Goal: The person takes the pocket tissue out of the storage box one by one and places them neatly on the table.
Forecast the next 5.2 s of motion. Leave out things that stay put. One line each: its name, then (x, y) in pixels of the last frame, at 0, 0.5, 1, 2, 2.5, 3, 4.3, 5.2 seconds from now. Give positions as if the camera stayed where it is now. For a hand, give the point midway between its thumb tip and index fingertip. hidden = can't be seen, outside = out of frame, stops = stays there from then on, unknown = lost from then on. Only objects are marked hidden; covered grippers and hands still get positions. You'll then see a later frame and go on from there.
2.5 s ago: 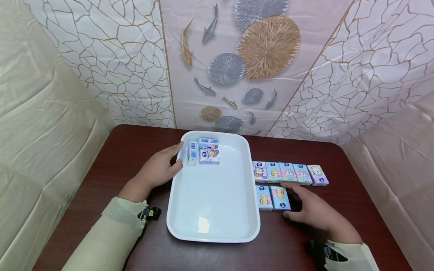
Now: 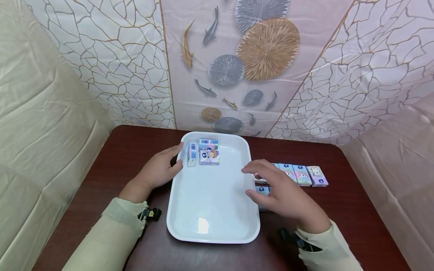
purple cartoon tissue pack: (210, 156) (210, 156) (210, 156) (210, 156) (209, 156) (207, 159) (207, 166) (219, 162)
right hand: (247, 182) (237, 174) (225, 166) (218, 155) (215, 156) (213, 161) (212, 164) (223, 161)

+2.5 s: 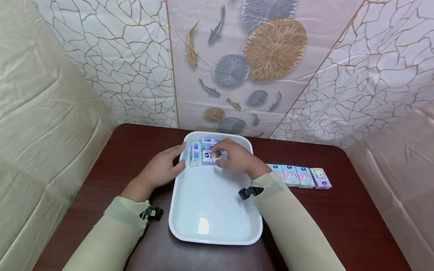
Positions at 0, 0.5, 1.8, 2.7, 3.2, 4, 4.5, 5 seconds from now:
purple cartoon tissue pack: (212, 156) (210, 159) (210, 166) (222, 163) (237, 169) (267, 180) (289, 190) (299, 198)
right hand: (218, 156) (216, 161) (215, 164) (226, 162) (240, 168) (269, 179) (290, 189) (300, 197)

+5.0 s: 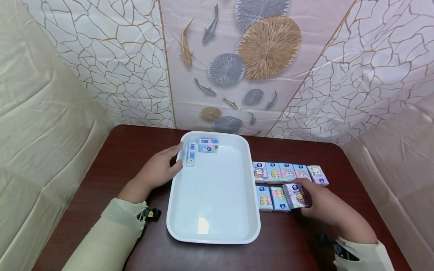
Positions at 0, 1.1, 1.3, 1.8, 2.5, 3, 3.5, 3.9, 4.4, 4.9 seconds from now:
right hand: (298, 195) (296, 198) (296, 199) (294, 193) (264, 180) (236, 176) (220, 168) (209, 160) (199, 152) (192, 151)

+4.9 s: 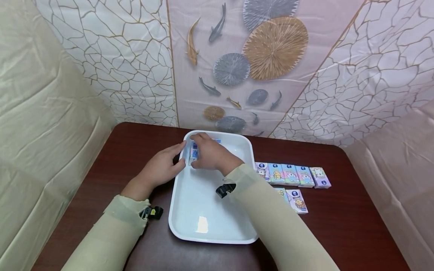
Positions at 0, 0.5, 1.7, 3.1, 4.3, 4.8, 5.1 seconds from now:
blue tissue pack with white cartoon: (194, 153) (193, 153) (199, 157) (262, 177) (314, 195) (312, 199) (312, 199)
right hand: (195, 150) (194, 151) (205, 154) (266, 176) (319, 193) (316, 198) (315, 198)

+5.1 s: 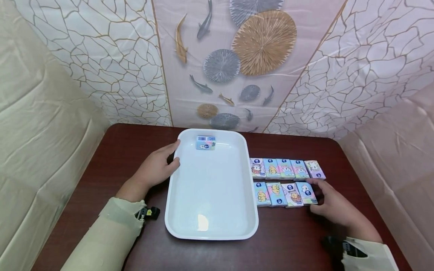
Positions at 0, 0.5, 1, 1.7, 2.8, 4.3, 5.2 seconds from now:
right hand: (310, 191) (308, 191) (306, 192) (307, 192) (256, 165) (212, 142) (205, 141)

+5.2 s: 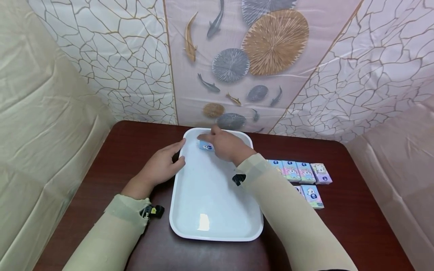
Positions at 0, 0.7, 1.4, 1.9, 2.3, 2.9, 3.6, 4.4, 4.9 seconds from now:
blue tissue pack with white cartoon: (207, 145) (209, 146) (222, 152) (239, 156) (255, 160) (277, 170) (311, 183) (330, 191) (328, 194)
right hand: (211, 141) (214, 142) (227, 147) (244, 147) (260, 151) (282, 161) (317, 173) (337, 181) (335, 186)

